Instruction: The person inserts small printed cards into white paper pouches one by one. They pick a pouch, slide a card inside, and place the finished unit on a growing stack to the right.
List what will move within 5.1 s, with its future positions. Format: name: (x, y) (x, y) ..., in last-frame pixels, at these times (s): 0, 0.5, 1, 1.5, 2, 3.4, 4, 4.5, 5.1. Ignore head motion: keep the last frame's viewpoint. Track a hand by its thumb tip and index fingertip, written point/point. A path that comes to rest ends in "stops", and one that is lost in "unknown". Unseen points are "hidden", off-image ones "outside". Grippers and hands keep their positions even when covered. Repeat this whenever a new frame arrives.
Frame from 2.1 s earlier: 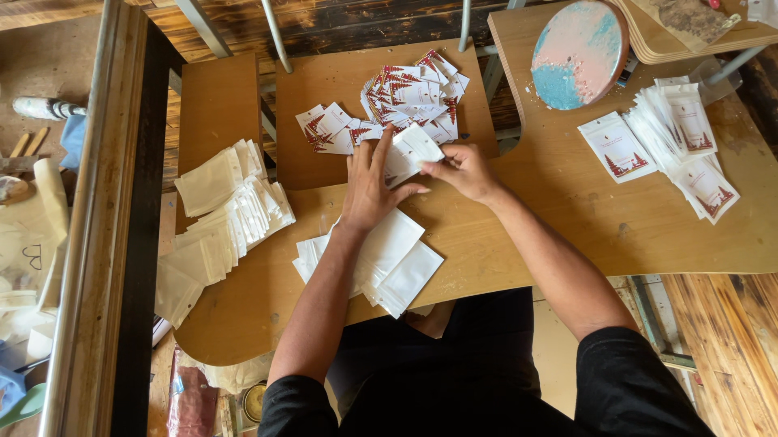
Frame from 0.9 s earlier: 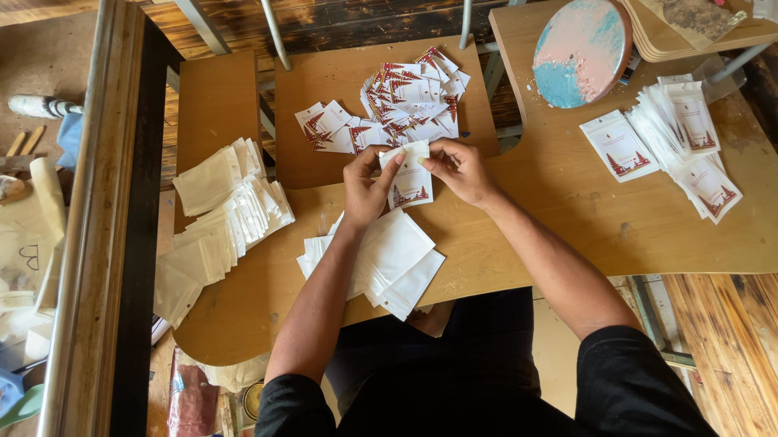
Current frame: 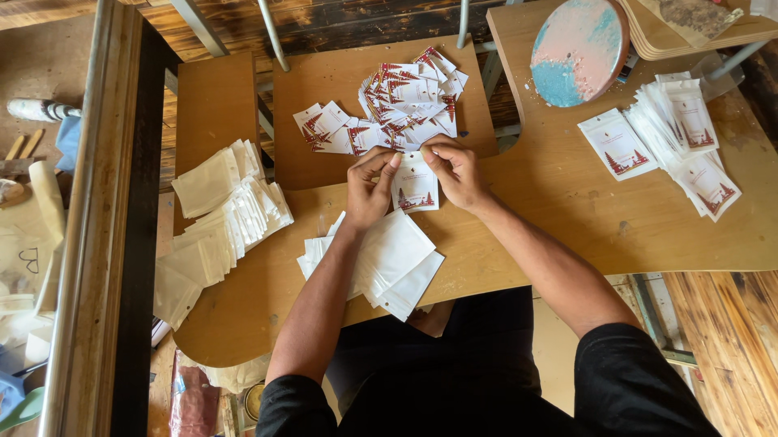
white pouch with printed card inside: (415, 182) (408, 173) (406, 153) (495, 144) (638, 144) (620, 149) stops
white zip pouch: hidden hidden hidden hidden hidden hidden (383, 257) (380, 249) (395, 151)
left hand: (397, 155)/(405, 166) (377, 149)/(392, 164) (370, 147)/(390, 159) (381, 157)/(398, 159) (390, 159)/(399, 173) (267, 148)/(323, 115) (302, 135)/(340, 120) (317, 136)/(350, 124) (379, 157)/(381, 143)
right hand: (425, 149)/(419, 166) (426, 156)/(421, 166) (422, 161)/(423, 158) (514, 140)/(511, 128) (651, 147)/(656, 140) (370, 324)/(347, 276) (369, 267)/(351, 230) (372, 239)/(371, 227) (417, 141)/(412, 145)

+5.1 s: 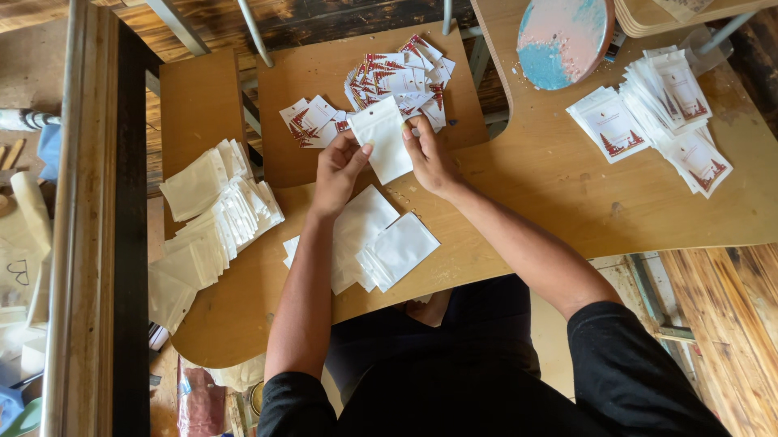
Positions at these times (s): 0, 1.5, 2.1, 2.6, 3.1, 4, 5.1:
white zip pouch: (385, 141) (387, 134) (381, 143) (378, 156) (376, 156) (376, 154) (368, 157)
left hand: (369, 148)/(370, 134) (368, 146)/(354, 117) (392, 158)/(355, 111) (402, 179)/(395, 126) (401, 179)/(393, 129) (403, 178)/(391, 128) (396, 173)/(387, 131)
right hand: (407, 130)/(402, 135) (409, 140)/(413, 133) (406, 142)/(408, 137) (397, 153)/(397, 149) (399, 155)/(398, 153) (395, 162)/(399, 161) (391, 178)/(389, 157)

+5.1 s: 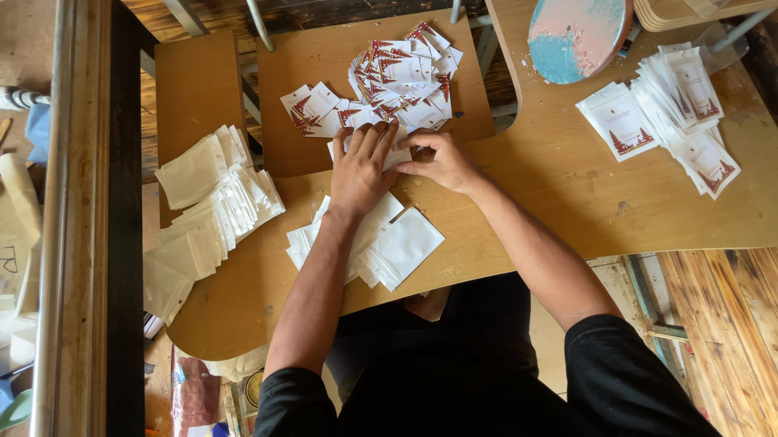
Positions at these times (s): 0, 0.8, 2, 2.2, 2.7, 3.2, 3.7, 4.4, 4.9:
small white card with red print: hidden (404, 72) (397, 77) (414, 95) (433, 124) (429, 133) (423, 139) (411, 145) (409, 145)
right hand: (396, 172)/(394, 150) (399, 92)/(406, 57) (388, 108)/(392, 53) (412, 124)/(415, 69) (423, 152)/(433, 101) (427, 151)/(428, 114) (423, 152)/(422, 126) (417, 157)/(411, 135) (416, 162)/(411, 130)

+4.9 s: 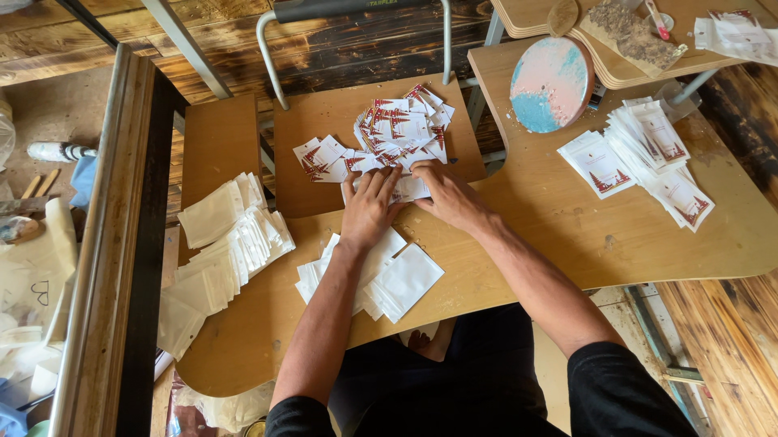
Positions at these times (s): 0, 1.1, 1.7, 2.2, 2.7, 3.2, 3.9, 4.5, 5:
left hand: (404, 205)/(399, 167) (407, 203)/(395, 161) (410, 207)/(395, 160) (411, 206)/(396, 161) (417, 211)/(402, 163) stops
right hand: (416, 202)/(411, 174) (420, 180)/(425, 180) (419, 180)/(417, 179) (415, 181)/(416, 182) (413, 188)/(416, 188) stops

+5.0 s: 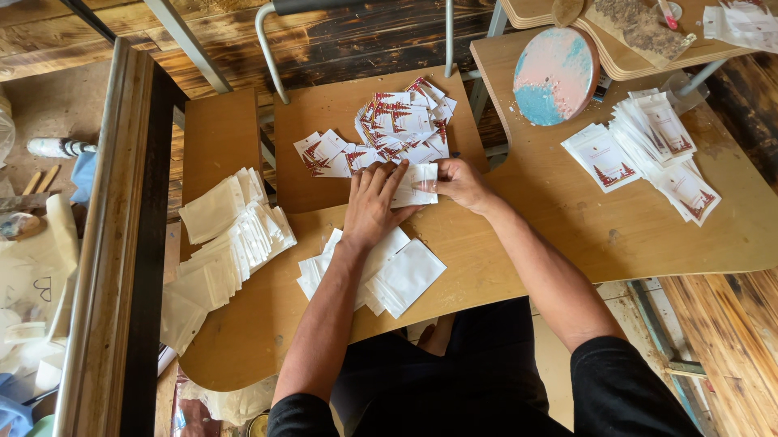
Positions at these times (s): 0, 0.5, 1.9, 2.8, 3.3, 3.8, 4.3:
white zip pouch: (399, 185) (398, 185) (395, 169) (409, 181) (400, 188) stops
left hand: (421, 207)/(406, 160) (417, 206)/(405, 161) (415, 196)/(376, 147) (389, 177)/(389, 174) (385, 173)/(384, 167) (387, 172)/(387, 169) (381, 168)/(391, 171)
right hand: (415, 189)/(417, 181) (414, 189)/(418, 188) (417, 182)/(413, 178) (426, 164)/(425, 171) (419, 172)/(418, 179) (394, 171)/(395, 165) (412, 162)/(409, 180)

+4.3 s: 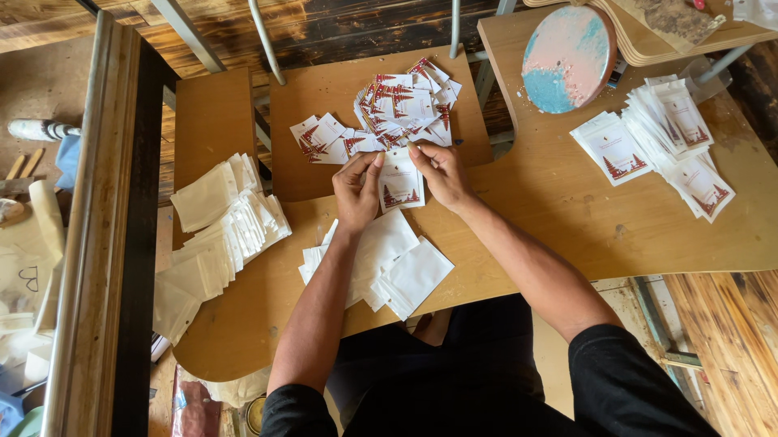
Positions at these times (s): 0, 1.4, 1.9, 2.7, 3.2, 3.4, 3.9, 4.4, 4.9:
white zip pouch: (400, 180) (407, 158) (493, 128) (620, 148) (614, 152) stops
small white card with red print: (400, 186) (411, 163) (497, 135) (621, 153) stops
white zip pouch: (385, 244) (385, 244) (385, 244) (385, 244) (385, 244) (385, 244) (370, 238) (406, 169) (393, 152)
left hand: (378, 156)/(388, 159) (370, 157)/(374, 146) (408, 174)/(406, 172) (410, 175)/(410, 174) (382, 157)/(390, 165) (346, 150)/(369, 163) (294, 152)/(332, 141) (376, 163)/(344, 129) (383, 167)/(339, 129)
right hand: (412, 150)/(408, 168) (427, 160)/(428, 151) (517, 128)/(518, 116) (646, 145)/(659, 135) (525, 161)/(525, 156) (424, 218)/(423, 201) (375, 230)/(376, 214) (418, 151)/(415, 148) (414, 148)/(416, 146)

